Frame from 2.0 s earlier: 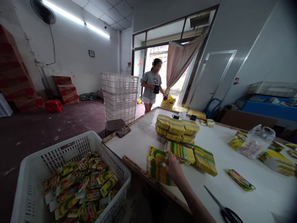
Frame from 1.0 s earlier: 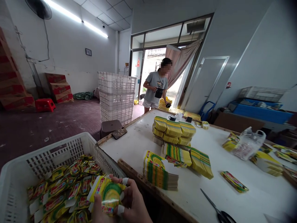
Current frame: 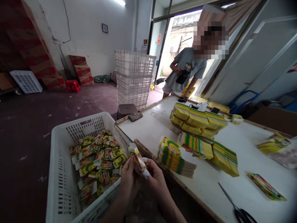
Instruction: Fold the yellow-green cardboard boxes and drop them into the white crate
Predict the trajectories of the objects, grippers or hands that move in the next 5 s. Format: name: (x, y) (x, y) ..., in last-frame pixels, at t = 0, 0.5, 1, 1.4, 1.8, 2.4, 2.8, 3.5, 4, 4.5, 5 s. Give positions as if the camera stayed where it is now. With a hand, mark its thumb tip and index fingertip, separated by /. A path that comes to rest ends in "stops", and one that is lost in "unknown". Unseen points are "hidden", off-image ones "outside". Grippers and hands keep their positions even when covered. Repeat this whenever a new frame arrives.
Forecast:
yellow-green cardboard box: (139, 161) (139, 163) (143, 167) (146, 171) (145, 168) (143, 166) (142, 172) (139, 169) (143, 168) (141, 172) (140, 170)
left hand: (134, 159)/(137, 159) (126, 158)/(127, 152) (144, 180)/(140, 161) (144, 183)/(142, 160) (140, 176)/(143, 162) (139, 174)/(140, 160) (143, 184)/(145, 167) (139, 176)/(137, 163) (140, 176)/(139, 163) (143, 181)/(141, 165) (141, 178)/(139, 162)
right hand: (142, 168)/(139, 162) (152, 167)/(142, 163) (149, 165)/(150, 152) (149, 163)/(140, 166) (146, 163)/(144, 162) (149, 159)/(145, 162) (141, 177)/(138, 160) (146, 172)/(140, 166) (148, 168)/(148, 153) (149, 179)/(144, 174) (146, 178)/(143, 168)

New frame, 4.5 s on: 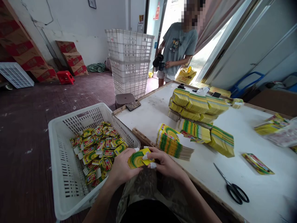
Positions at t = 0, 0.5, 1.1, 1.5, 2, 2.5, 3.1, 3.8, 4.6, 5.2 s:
yellow-green cardboard box: (139, 159) (138, 156) (115, 141) hidden hidden hidden hidden hidden hidden hidden
yellow-green cardboard box: (171, 133) (171, 133) (171, 133) (171, 132) (129, 154) (127, 156) (134, 152) (143, 157) (139, 157) (143, 155)
left hand: (141, 166)/(139, 152) (140, 163)/(137, 149) (122, 148)/(110, 138) (132, 155)/(129, 147) (123, 152)/(134, 145) unknown
right hand: (146, 165)/(142, 160) (144, 163)/(140, 155) (169, 140)/(171, 132) (177, 140)/(177, 132) (136, 166)/(141, 153) (128, 168)/(131, 157) (148, 154)/(141, 153) (146, 148)/(138, 152) (141, 161)/(136, 149) (146, 154)/(146, 146)

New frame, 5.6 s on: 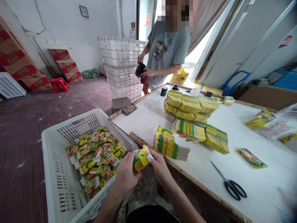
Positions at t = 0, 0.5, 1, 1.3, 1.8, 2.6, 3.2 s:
yellow-green cardboard box: (142, 159) (142, 161) (143, 162) (143, 162) (141, 162) (141, 166) (138, 161)
left hand: (137, 168)/(137, 153) (138, 170)/(138, 153) (137, 170)/(139, 154) (138, 169)/(138, 153) (142, 169)/(139, 153) (141, 173)/(142, 156) (135, 166)/(133, 151)
right hand: (146, 152)/(141, 146) (145, 156)/(141, 147) (147, 152)/(140, 150) (149, 155)/(141, 153) (146, 165)/(142, 162) (147, 170)/(141, 171) (146, 163)/(146, 147)

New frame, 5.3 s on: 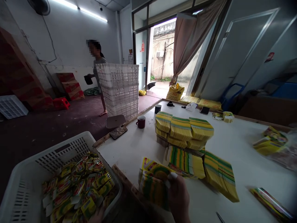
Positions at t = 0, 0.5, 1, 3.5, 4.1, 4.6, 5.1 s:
yellow-green cardboard box: (158, 171) hidden hidden (166, 185) (146, 183) (92, 180) (79, 190)

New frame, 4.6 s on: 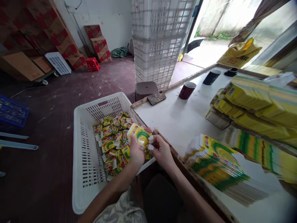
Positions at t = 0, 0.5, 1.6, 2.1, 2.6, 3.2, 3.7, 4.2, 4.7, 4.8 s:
yellow-green cardboard box: (141, 138) (132, 144) (147, 150) (159, 158) (154, 159) (154, 160) (179, 165) (190, 152) (192, 176) (188, 177)
stack of flat yellow-green boxes: (223, 168) (223, 168) (223, 168) (223, 168) (223, 168) (200, 143) (197, 139) (198, 134) (196, 143) (195, 144)
left hand: (131, 135)/(144, 129) (122, 134)/(134, 135) (145, 155)/(139, 140) (151, 164)/(154, 150) (158, 164)/(150, 148) (157, 166)/(151, 148) (171, 170)/(179, 156) (180, 161)/(191, 148) (179, 182)/(198, 165) (177, 186)/(194, 168)
right hand: (147, 145)/(149, 141) (138, 160)/(141, 148) (154, 153)/(158, 136) (160, 157)/(154, 145) (248, 195)/(253, 175) (219, 162)/(204, 146) (216, 158)/(200, 141) (217, 144)/(208, 139) (194, 133)/(189, 128) (193, 136)/(188, 130)

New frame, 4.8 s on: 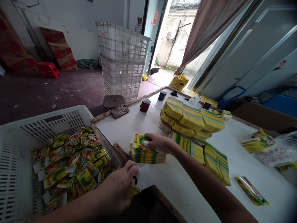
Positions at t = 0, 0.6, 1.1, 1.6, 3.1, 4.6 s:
yellow-green cardboard box: (136, 184) (124, 162) (120, 165) (120, 167) (124, 167) (126, 166)
left hand: (127, 198)/(140, 173) (120, 173)/(121, 157) (116, 175)/(120, 151) (116, 178)/(117, 164) (118, 175)/(121, 160) (121, 166)/(121, 161)
right hand: (145, 144)/(143, 140) (131, 162)/(125, 157) (118, 172)/(118, 152) (127, 174)/(120, 167) (137, 173)/(125, 168) (132, 170)/(135, 152)

